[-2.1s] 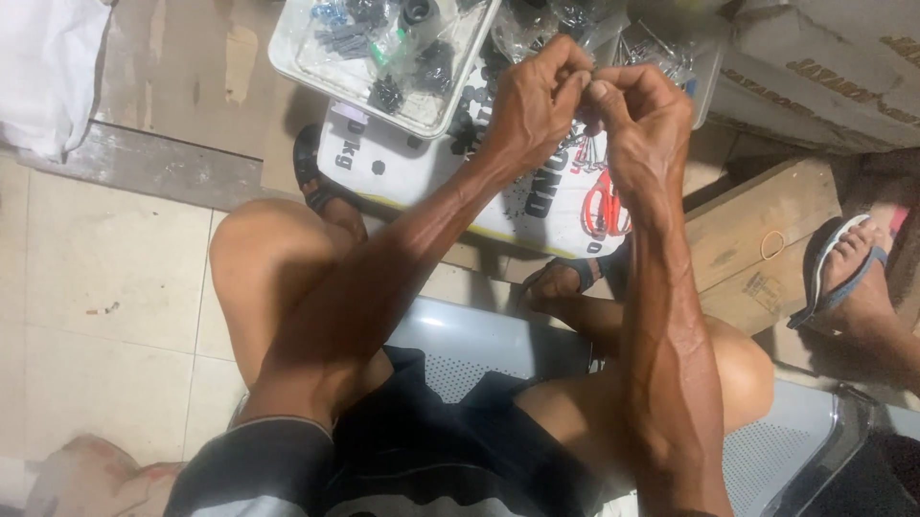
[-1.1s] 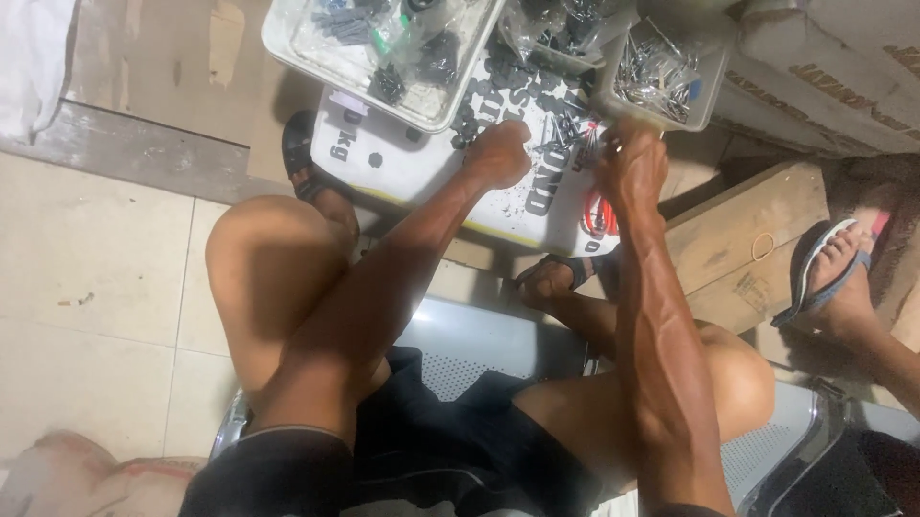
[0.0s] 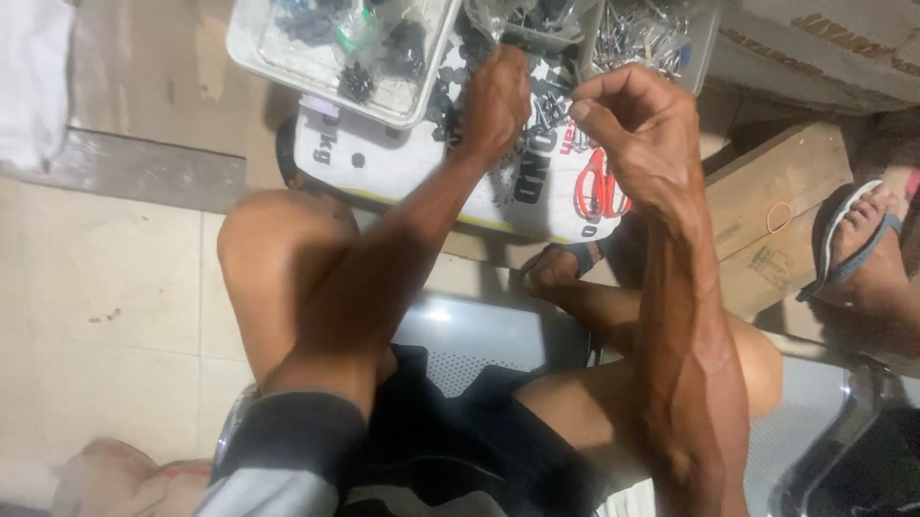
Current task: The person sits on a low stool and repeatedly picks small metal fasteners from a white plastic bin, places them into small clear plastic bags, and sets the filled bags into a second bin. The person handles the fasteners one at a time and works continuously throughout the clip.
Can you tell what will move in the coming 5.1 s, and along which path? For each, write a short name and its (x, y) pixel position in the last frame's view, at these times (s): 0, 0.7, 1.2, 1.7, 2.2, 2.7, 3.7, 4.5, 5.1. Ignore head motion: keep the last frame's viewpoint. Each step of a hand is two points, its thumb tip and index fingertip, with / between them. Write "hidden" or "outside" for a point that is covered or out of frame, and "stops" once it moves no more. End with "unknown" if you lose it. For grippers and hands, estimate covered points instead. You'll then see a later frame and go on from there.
silver metal rivet: (563, 95) (553, 64) (571, 68) hidden hidden hidden hidden hidden hidden
silver metal rivet: hidden hidden hidden hidden hidden hidden (631, 94) (540, 73) (555, 79)
left hand: (515, 66)/(524, 80) (533, 36)/(541, 39) (562, 58)/(567, 78) (521, 48)/(536, 60) (536, 97)/(530, 99) (539, 80)/(548, 91) (523, 70)/(526, 78) (531, 48)/(531, 45) (543, 65)/(552, 70)
right hand: (577, 104)/(578, 101) (568, 85)/(564, 73) (573, 73)/(582, 79) (558, 94)/(550, 96) (571, 114)/(560, 116) (587, 142)/(591, 130) (640, 124)/(641, 132) (549, 100)/(549, 66) (557, 90)/(553, 88)

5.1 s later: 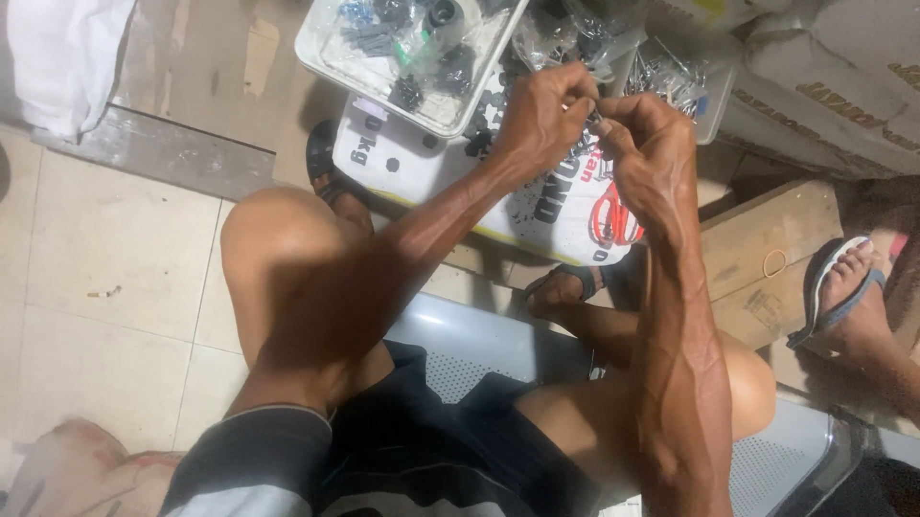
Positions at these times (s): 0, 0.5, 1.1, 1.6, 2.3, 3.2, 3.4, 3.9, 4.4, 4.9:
silver metal rivet: (598, 112) (568, 139) hidden hidden hidden hidden hidden hidden hidden hidden
left hand: (586, 99)/(595, 105) (543, 133)/(559, 137) (515, 149)/(515, 148) (522, 104)/(517, 104) (567, 78)/(571, 83) (606, 79)/(619, 99) (612, 86)/(621, 104) (553, 80)/(572, 73) (539, 113)/(557, 89) (534, 107)/(528, 105)
right hand: (601, 121)/(598, 118) (592, 137)/(581, 140) (612, 172)/(604, 159) (606, 182)/(609, 173) (629, 121)/(632, 94) (623, 115)/(625, 100) (626, 103)/(637, 97) (586, 141)/(574, 150) (617, 159)/(610, 122) (621, 172)/(601, 184)

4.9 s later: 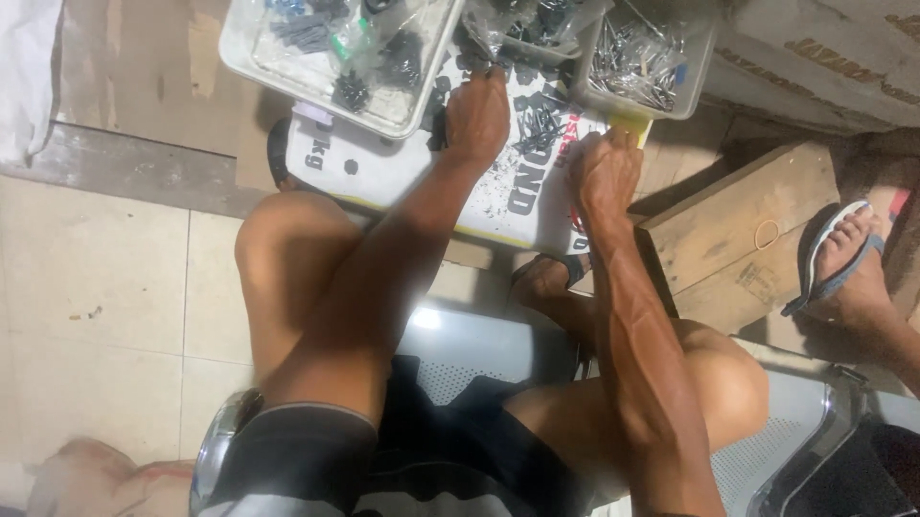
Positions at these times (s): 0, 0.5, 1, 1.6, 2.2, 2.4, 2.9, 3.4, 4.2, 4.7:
silver metal rivet: hidden hidden (554, 110) (563, 103) (577, 73) (556, 75) hidden hidden hidden hidden
left hand: (499, 86)/(494, 85) (500, 79)/(496, 70) (533, 87)/(530, 81) (550, 83)/(561, 100) (564, 65)/(568, 71) (543, 61)/(556, 70) (492, 121)/(508, 111) (518, 98)/(512, 89) (496, 99)/(509, 103) (535, 88)/(541, 79)
right hand: (598, 151)/(578, 165) (574, 154)/(579, 163) (570, 130)/(567, 144) (584, 123)/(577, 137) (575, 95)/(594, 61) (547, 94)/(562, 65) (550, 127)/(547, 123) (606, 123)/(591, 128) (605, 141)/(594, 149) (590, 154)/(582, 173)

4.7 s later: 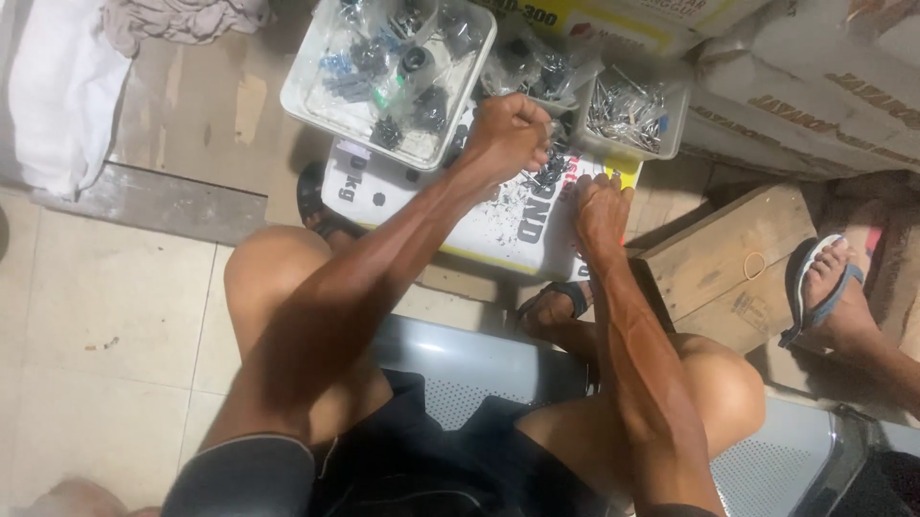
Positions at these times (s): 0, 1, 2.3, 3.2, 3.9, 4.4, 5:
left hand: (545, 133)/(550, 126) (565, 106)/(565, 103) (519, 172)/(527, 170) (526, 304)/(521, 279) (553, 122)/(551, 120) (548, 95)/(546, 94) (554, 99)/(553, 99)
right hand: (591, 194)/(584, 210) (601, 144)/(594, 135) (540, 161)/(542, 157) (508, 162)/(503, 157) (557, 124)/(563, 120) (600, 172)/(585, 175) (597, 161)/(592, 169)

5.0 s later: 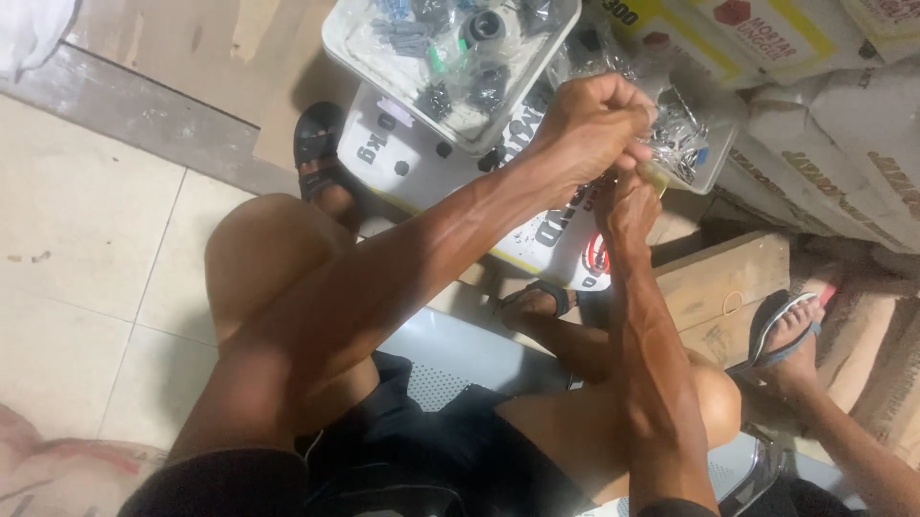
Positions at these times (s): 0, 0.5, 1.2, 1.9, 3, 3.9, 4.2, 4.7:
silver metal rivet: hidden hidden hidden (670, 130) (700, 115) (679, 131) (641, 161) hidden
left hand: (647, 117)/(647, 118) (633, 109)/(643, 96) (642, 107)/(640, 94) (641, 106)/(640, 94) (683, 89)/(680, 91) (659, 124)/(676, 133) (633, 153)/(632, 177) (622, 151)/(633, 160)
right hand: (633, 175)/(624, 182) (631, 171)/(618, 161) (629, 178)/(618, 183) (693, 153)/(675, 150) (732, 144)/(708, 140) (696, 129)/(712, 117) (648, 172)/(643, 184) (607, 186)/(614, 164)

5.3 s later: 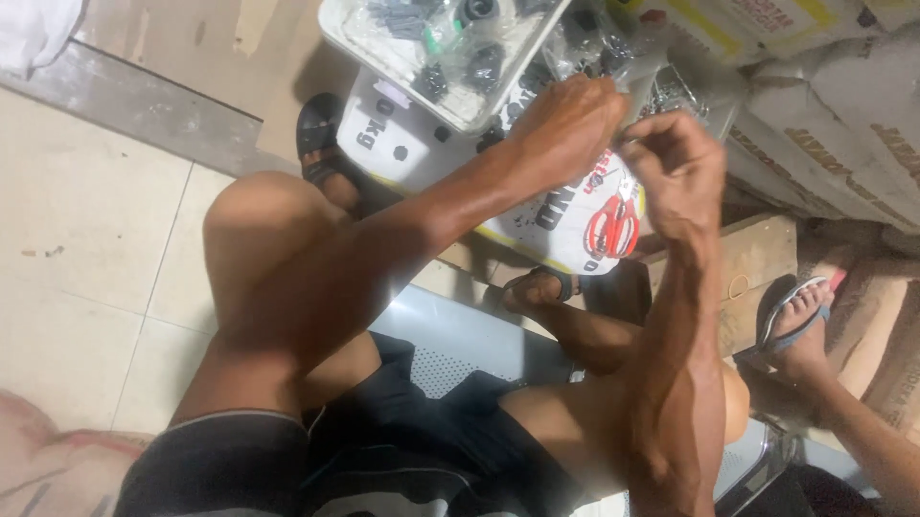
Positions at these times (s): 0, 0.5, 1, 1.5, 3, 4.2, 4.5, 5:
silver metal rivet: (620, 138) (659, 134) (675, 122) (665, 163) hidden hidden hidden hidden
left hand: (601, 111)/(603, 133) (614, 117)/(618, 150) (668, 115)/(666, 111) (619, 73)/(623, 83) (544, 129)/(539, 132) (622, 120)/(625, 137) (631, 125)/(633, 142) (664, 103)/(651, 95)
right hand: (636, 149)/(630, 140) (679, 146)/(670, 142) (676, 128)/(689, 121) (657, 159)/(673, 164) (587, 168)/(585, 163) (660, 128)/(664, 122) (653, 135)/(658, 127) (664, 126)/(682, 123)

